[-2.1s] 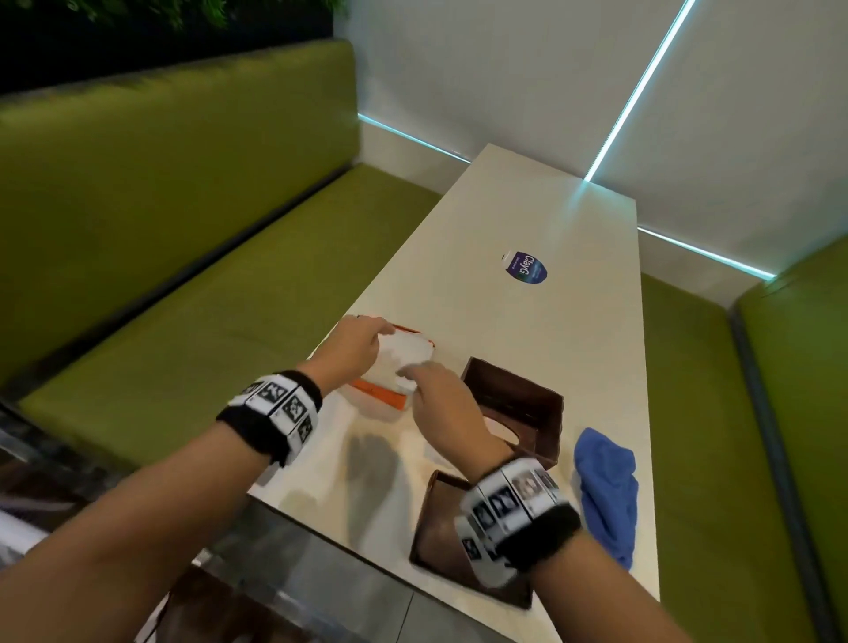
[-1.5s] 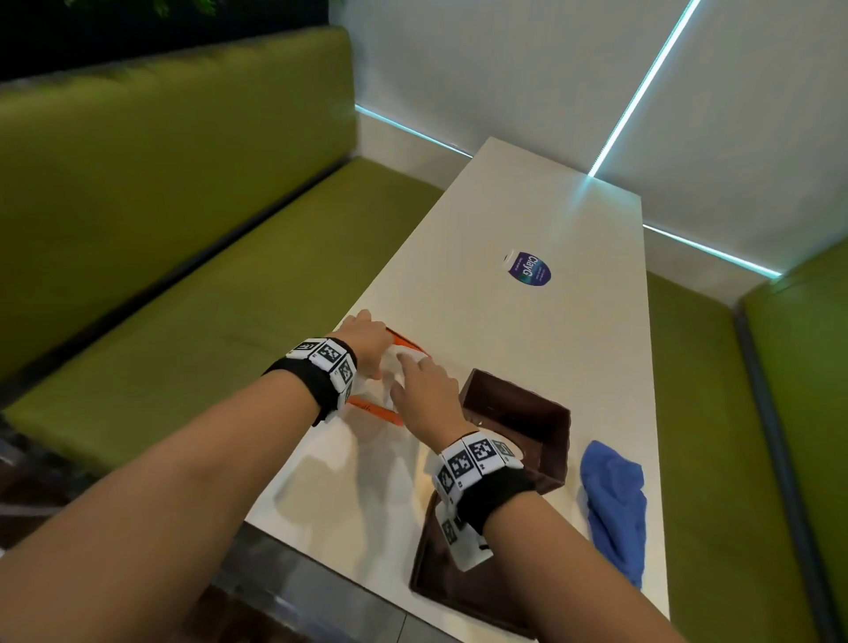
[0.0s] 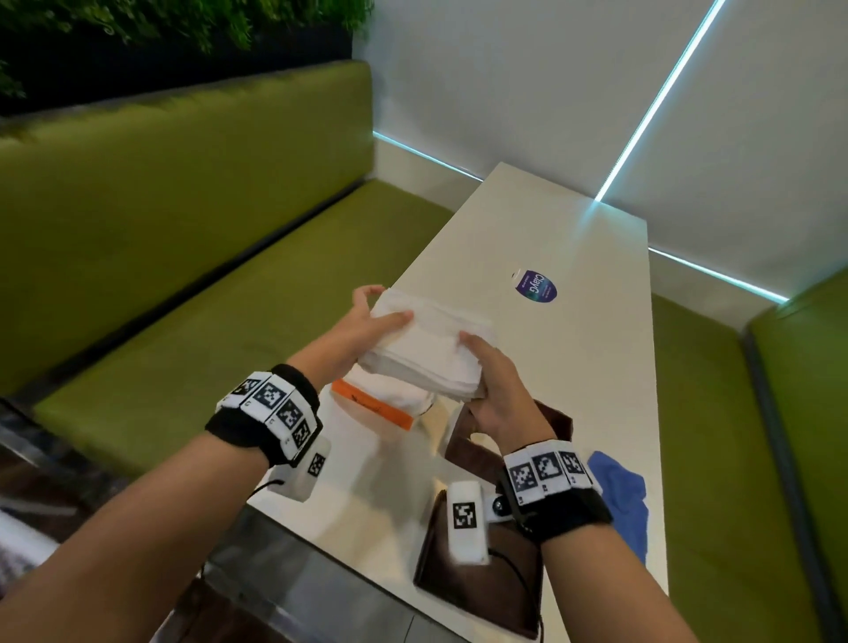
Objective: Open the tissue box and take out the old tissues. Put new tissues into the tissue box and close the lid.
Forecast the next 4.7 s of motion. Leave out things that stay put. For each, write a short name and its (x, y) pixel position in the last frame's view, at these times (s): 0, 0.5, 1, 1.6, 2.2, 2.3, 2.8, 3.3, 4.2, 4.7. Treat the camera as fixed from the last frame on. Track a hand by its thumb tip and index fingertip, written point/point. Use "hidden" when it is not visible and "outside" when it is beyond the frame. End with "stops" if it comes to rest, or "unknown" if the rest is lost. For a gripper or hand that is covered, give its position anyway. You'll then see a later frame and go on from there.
stack of white tissues: (427, 345) (538, 380) (538, 435) (540, 439) (517, 425) stops
stack of white tissues: (387, 390) (387, 390) (387, 390) (387, 390) (401, 384) (391, 376) (400, 379) (388, 387) (389, 343) (387, 318)
orange plastic tissue wrapper: (378, 398) (378, 398) (378, 398) (378, 398) (378, 398) (378, 398) (395, 379) (382, 403) (384, 388) (384, 388)
left hand: (411, 309)/(385, 291) (495, 350)/(468, 322) (495, 413)/(500, 403) (499, 425)/(501, 418) (387, 348)/(407, 350) (373, 350)/(398, 348) (382, 404)/(383, 393) (371, 404)/(382, 392) (379, 359)/(379, 331) (380, 342)/(379, 298)
right hand: (459, 335)/(451, 332) (562, 372)/(555, 361) (552, 437)/(563, 426) (549, 426)/(560, 395) (429, 390)/(417, 375) (398, 397)/(394, 388) (380, 406)/(382, 414) (402, 402)/(404, 377) (415, 372)/(420, 355) (414, 353)/(422, 335)

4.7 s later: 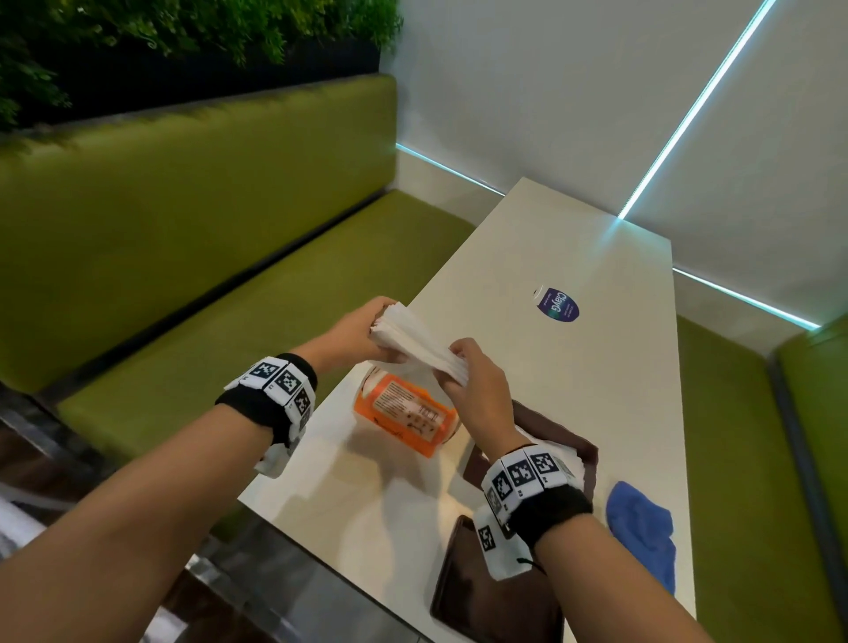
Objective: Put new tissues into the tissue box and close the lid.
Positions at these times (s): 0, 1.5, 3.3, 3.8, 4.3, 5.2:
flat dark brown box lid: (494, 593) (494, 593) (494, 593) (494, 593) (494, 593) (520, 574)
stack of white tissues: (420, 342) (504, 409) (548, 447) (550, 463) (557, 465) (556, 467)
left hand: (404, 360)/(404, 314) (489, 400)/(476, 371) (515, 448)/(511, 416) (502, 448)/(515, 448) (524, 459)/(538, 445) (479, 545)/(490, 534)
right hand: (438, 373)/(447, 354) (536, 411)/(574, 397) (568, 468)/(581, 457) (583, 485)/(569, 455) (567, 478)/(576, 456) (588, 633)/(593, 628)

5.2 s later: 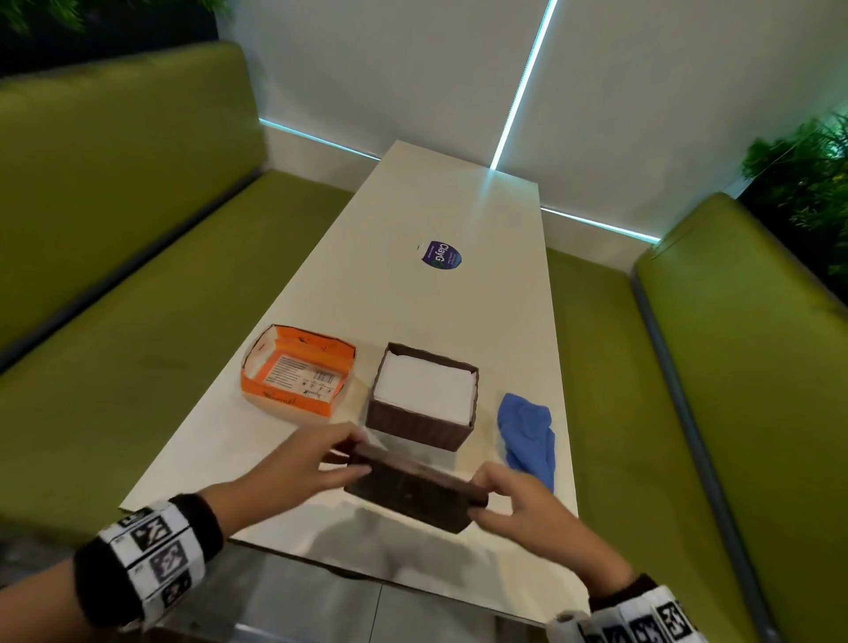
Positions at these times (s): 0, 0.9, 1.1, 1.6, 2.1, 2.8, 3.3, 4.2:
brown woven tissue box: (423, 400) (430, 400) (430, 399) (432, 394) (435, 396) (426, 397) (425, 397) (442, 404)
flat dark brown box lid: (415, 487) (430, 384) (428, 385) (433, 380) (435, 382) (428, 384) (427, 387) hidden
left hand: (368, 471)/(375, 458) (396, 354)/(390, 330) (399, 355)/(391, 338) (404, 342)/(397, 347) (402, 354)/(392, 359) (390, 362)/(380, 355) (397, 357)/(386, 368) (421, 473)/(399, 355)
right hand: (470, 512)/(473, 507) (477, 378)/(490, 365) (459, 376)/(491, 363) (468, 366)/(500, 349) (472, 366)/(494, 354) (467, 369)/(481, 358) (457, 365)/(447, 390) (472, 393)/(455, 397)

